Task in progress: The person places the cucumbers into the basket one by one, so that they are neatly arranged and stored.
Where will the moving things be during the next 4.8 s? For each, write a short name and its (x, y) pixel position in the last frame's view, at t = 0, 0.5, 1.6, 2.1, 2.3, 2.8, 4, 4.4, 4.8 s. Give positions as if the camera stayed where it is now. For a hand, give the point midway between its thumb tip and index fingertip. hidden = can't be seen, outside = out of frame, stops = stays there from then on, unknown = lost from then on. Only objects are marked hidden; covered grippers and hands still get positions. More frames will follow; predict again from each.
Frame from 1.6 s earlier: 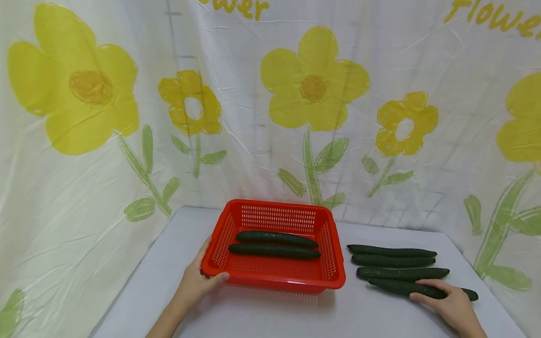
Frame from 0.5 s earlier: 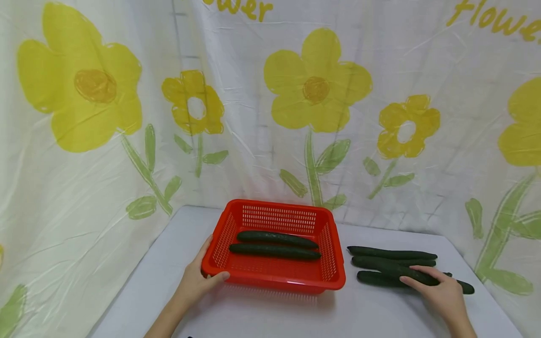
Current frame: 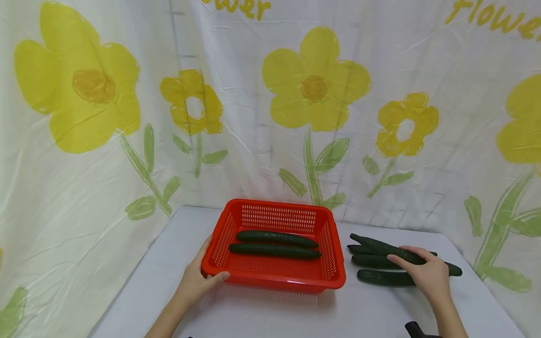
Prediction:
dark green cucumber: (406, 255) (389, 240) (320, 236) (300, 237) (295, 234) (288, 221) (279, 217) (279, 220) (277, 229)
right hand: (391, 252) (373, 236) (307, 233) (287, 235) (283, 231) (275, 220) (267, 217) (267, 219) (270, 222)

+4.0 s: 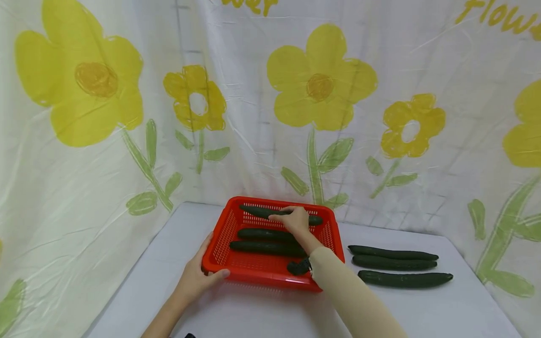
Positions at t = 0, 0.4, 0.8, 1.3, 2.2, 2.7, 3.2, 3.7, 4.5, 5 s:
dark green cucumber: (281, 216) (280, 219) (279, 228) stops
right hand: (268, 215) (268, 218) (272, 221) (271, 213) (343, 226) (389, 260) (391, 275) (389, 281) (398, 285) (400, 285)

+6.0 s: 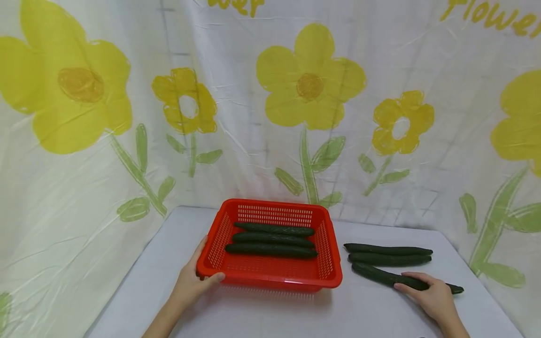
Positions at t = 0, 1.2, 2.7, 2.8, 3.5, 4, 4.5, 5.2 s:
dark green cucumber: (407, 283) (402, 257) (367, 238) (360, 237) (317, 235) (289, 235) (273, 231) (276, 235)
right hand: (394, 279) (389, 254) (351, 232) (346, 232) (304, 231) (277, 233) (263, 228) (266, 235)

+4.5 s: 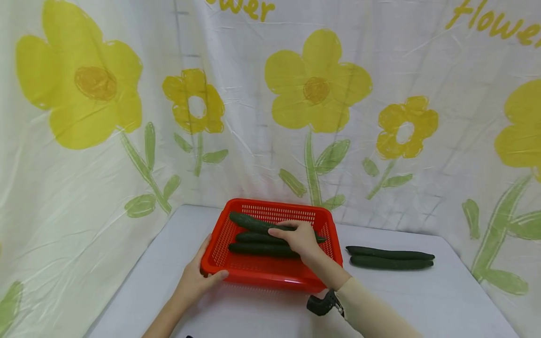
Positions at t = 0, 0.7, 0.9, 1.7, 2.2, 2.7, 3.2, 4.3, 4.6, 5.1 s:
dark green cucumber: (276, 231) (279, 235) (278, 241) (277, 266) stops
right hand: (267, 228) (269, 235) (268, 241) (268, 256) (270, 240) (296, 226) (326, 234) (374, 250) (380, 254) (379, 262)

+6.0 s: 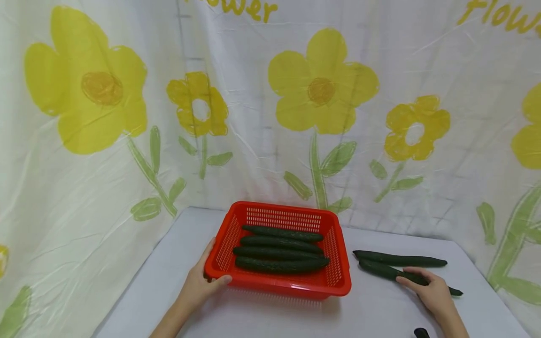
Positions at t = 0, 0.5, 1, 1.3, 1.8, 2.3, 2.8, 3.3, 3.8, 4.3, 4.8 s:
dark green cucumber: (410, 278) (409, 278) (409, 276) (409, 264) (409, 247) (398, 234) (367, 220) (345, 213) (323, 215) (306, 233) (290, 249)
right hand: (395, 273) (395, 274) (394, 271) (393, 260) (392, 242) (382, 230) (353, 217) (332, 211) (309, 213) (292, 229) (276, 244)

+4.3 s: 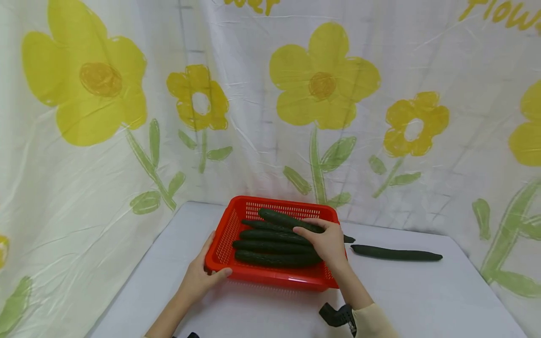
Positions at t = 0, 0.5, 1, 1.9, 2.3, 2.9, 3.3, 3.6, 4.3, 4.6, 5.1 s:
dark green cucumber: (306, 227) (290, 242) (286, 246) (283, 259) (279, 269) stops
right hand: (291, 223) (276, 238) (271, 245) (270, 258) (269, 256) (284, 243) (315, 238) (339, 237) (381, 244) (391, 244) (387, 248)

